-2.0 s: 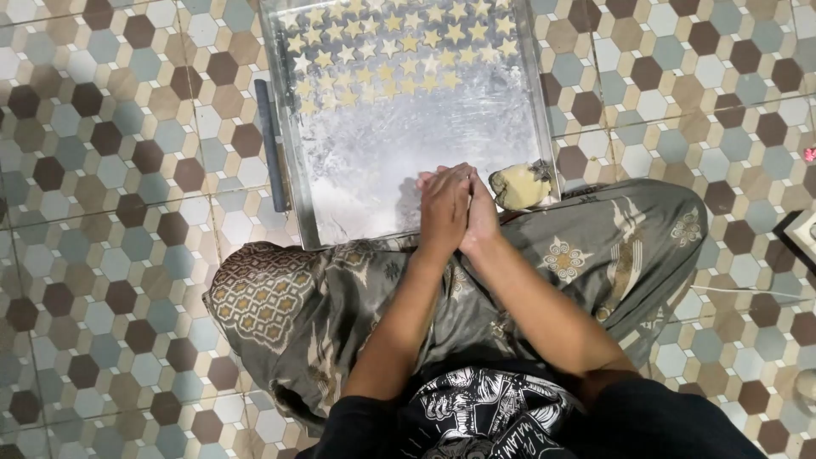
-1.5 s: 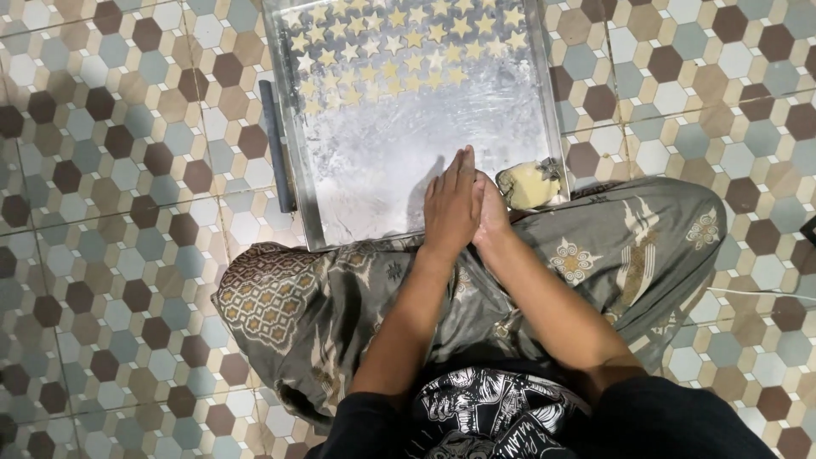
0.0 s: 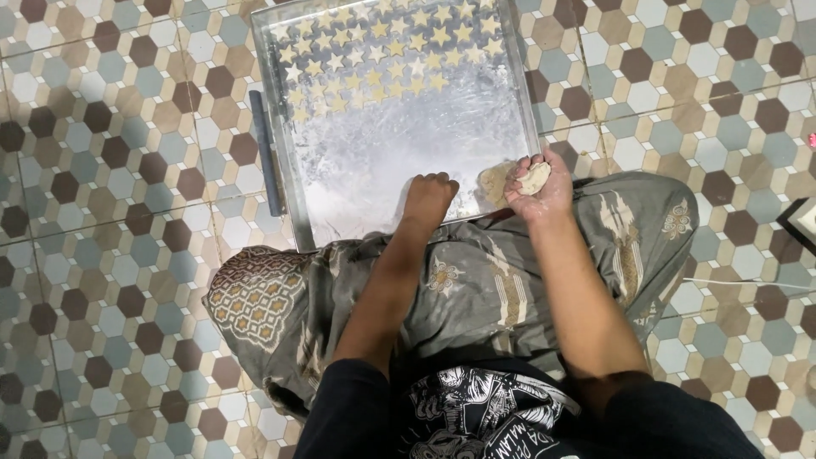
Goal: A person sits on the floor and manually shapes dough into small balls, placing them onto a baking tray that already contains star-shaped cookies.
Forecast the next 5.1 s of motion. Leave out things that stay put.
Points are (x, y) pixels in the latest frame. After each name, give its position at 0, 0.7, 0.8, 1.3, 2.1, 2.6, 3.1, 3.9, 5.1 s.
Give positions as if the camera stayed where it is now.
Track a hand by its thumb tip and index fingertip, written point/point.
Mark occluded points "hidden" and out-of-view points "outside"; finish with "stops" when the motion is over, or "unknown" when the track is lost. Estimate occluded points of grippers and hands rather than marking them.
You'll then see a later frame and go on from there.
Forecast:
small pale dough piece: (534, 177) (523, 180) (520, 183) (512, 184) (504, 186) (499, 188) (490, 192) hidden hidden
small shiny metal cookie cutter: hidden (470, 203) (469, 205) hidden hidden hidden hidden (271, 220) (282, 223)
left hand: (445, 190)/(449, 192) (460, 217)/(461, 214) (466, 217)/(462, 210) (459, 205)/(461, 204) (271, 216)/(275, 216) (266, 224)/(271, 221) (267, 221)/(272, 214) (263, 210)/(268, 209) (272, 214)/(280, 212)
right hand: (549, 147)/(543, 160) (539, 151)/(532, 163) (535, 153)/(527, 165) (526, 154)/(519, 166) (515, 154)/(508, 166) (511, 159)/(504, 169) (490, 157)/(492, 175) (728, 176)/(722, 194) (721, 303)/(731, 309)

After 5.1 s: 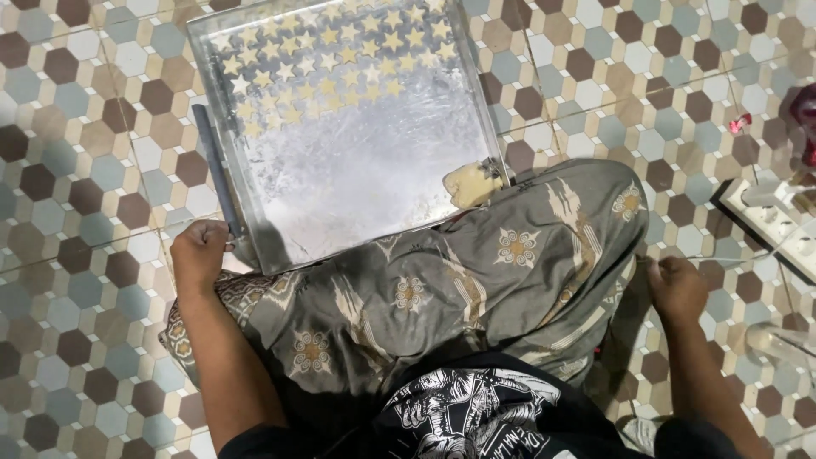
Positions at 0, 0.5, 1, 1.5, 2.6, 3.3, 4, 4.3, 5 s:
small shiny metal cookie cutter: (231, 242) (239, 243) (241, 245) (251, 246) (256, 242) (258, 240) stops
left hand: (219, 233)/(227, 231) (229, 233)/(235, 231) (231, 234)/(239, 233) (242, 237)/(249, 235) (247, 230)/(252, 229) (248, 229)/(253, 228) (252, 227)/(257, 229) stops
right hand: (653, 264)/(661, 269) (638, 363)/(646, 364) (631, 349)/(639, 351) (631, 309)/(632, 315) (631, 303)/(626, 299) (619, 290)/(620, 297) (619, 291)/(621, 297) (619, 289)/(619, 295) (592, 354)/(617, 311)

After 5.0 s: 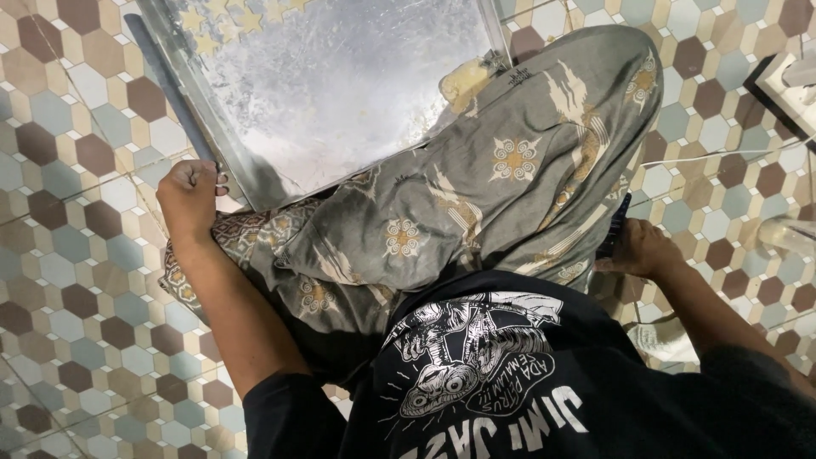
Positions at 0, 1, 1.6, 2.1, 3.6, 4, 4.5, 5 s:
large yellow dough lump: (464, 84) (464, 84) (464, 84) (464, 84) (464, 84) (427, 92) (429, 95) (399, 58)
star-shaped metal cookie cutter: (493, 61) (493, 61) (493, 61) (493, 61) (434, 32) stops
left hand: (207, 170)/(214, 170) (213, 182)/(220, 180) (206, 174)/(214, 170) (262, 154)/(253, 150) (397, 184)/(385, 190) (377, 165)/(377, 170) (364, 161)/(370, 167) (408, 174)/(400, 173)
right hand: (596, 274)/(627, 226) (599, 266)/(624, 232) (613, 225)/(627, 222) (541, 71)/(550, 46) (437, 52)/(443, 26) (419, 122)/(429, 68) (433, 126)/(437, 88) (397, 31)/(399, 30)

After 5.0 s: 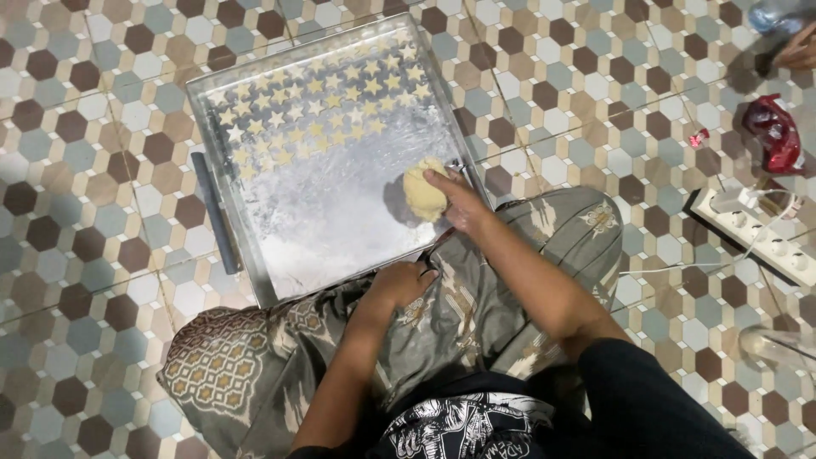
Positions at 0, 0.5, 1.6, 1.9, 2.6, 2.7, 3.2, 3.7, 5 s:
large yellow dough lump: (425, 189) (383, 214) (325, 220) (287, 236) (287, 240) (288, 242) (289, 234) (321, 234) (344, 232)
left hand: (429, 271)/(421, 273) (383, 205)/(383, 207) (302, 218)/(326, 201) (280, 241)/(281, 226) (287, 234)/(287, 223) (289, 233)/(290, 222) (293, 225)/(290, 217) (324, 226)/(319, 214) (340, 230)/(345, 221)
right hand: (425, 171)/(425, 171) (394, 201)/(391, 201) (406, 201)/(394, 199) (391, 207)/(393, 196) (393, 194)/(390, 185) (400, 195)/(396, 193) (407, 204)/(405, 197) (423, 193)/(422, 202) (668, 375)/(676, 381)

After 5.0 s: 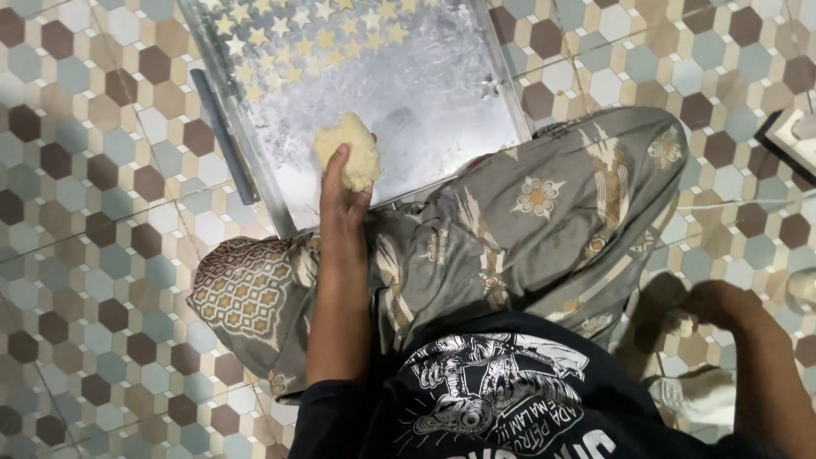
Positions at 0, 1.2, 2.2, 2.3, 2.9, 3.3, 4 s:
large yellow dough lump: (348, 150) (400, 139) (393, 155) (393, 155) (392, 146) (399, 150) (421, 135)
left hand: (344, 149)/(351, 139) (419, 137)/(403, 121) (385, 128)/(381, 134) (380, 127)/(379, 134) (396, 131)/(390, 132) (414, 144)/(399, 139) (421, 161)/(391, 116)
right hand: (690, 305)/(697, 311) (412, 93)/(399, 110) (383, 128)/(390, 131) (394, 116)/(391, 128) (404, 108)/(399, 122) (404, 112)/(404, 124) (450, 91)/(406, 102)

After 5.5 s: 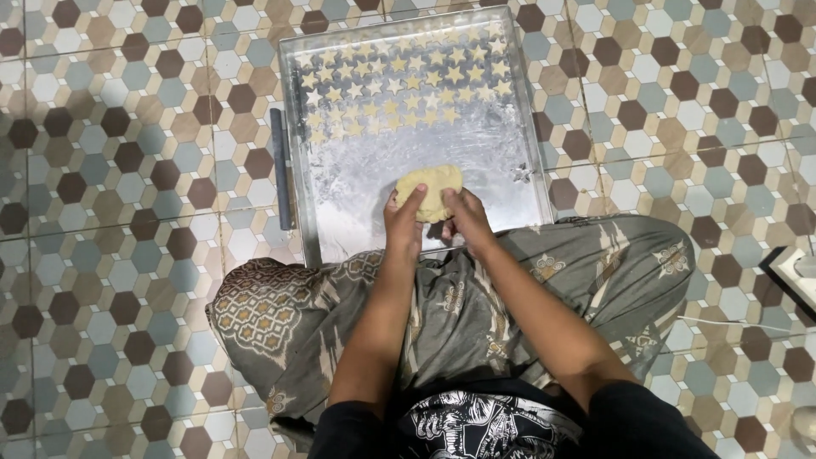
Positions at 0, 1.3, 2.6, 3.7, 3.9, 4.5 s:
large yellow dough lump: (430, 193) (426, 193) (430, 168) stops
left hand: (422, 186)/(412, 182) (412, 188)/(406, 183) (454, 250)/(435, 255) unknown
right hand: (449, 190)/(442, 197) (452, 202)/(451, 202) (469, 241)/(465, 237) (453, 247)/(458, 247) stops

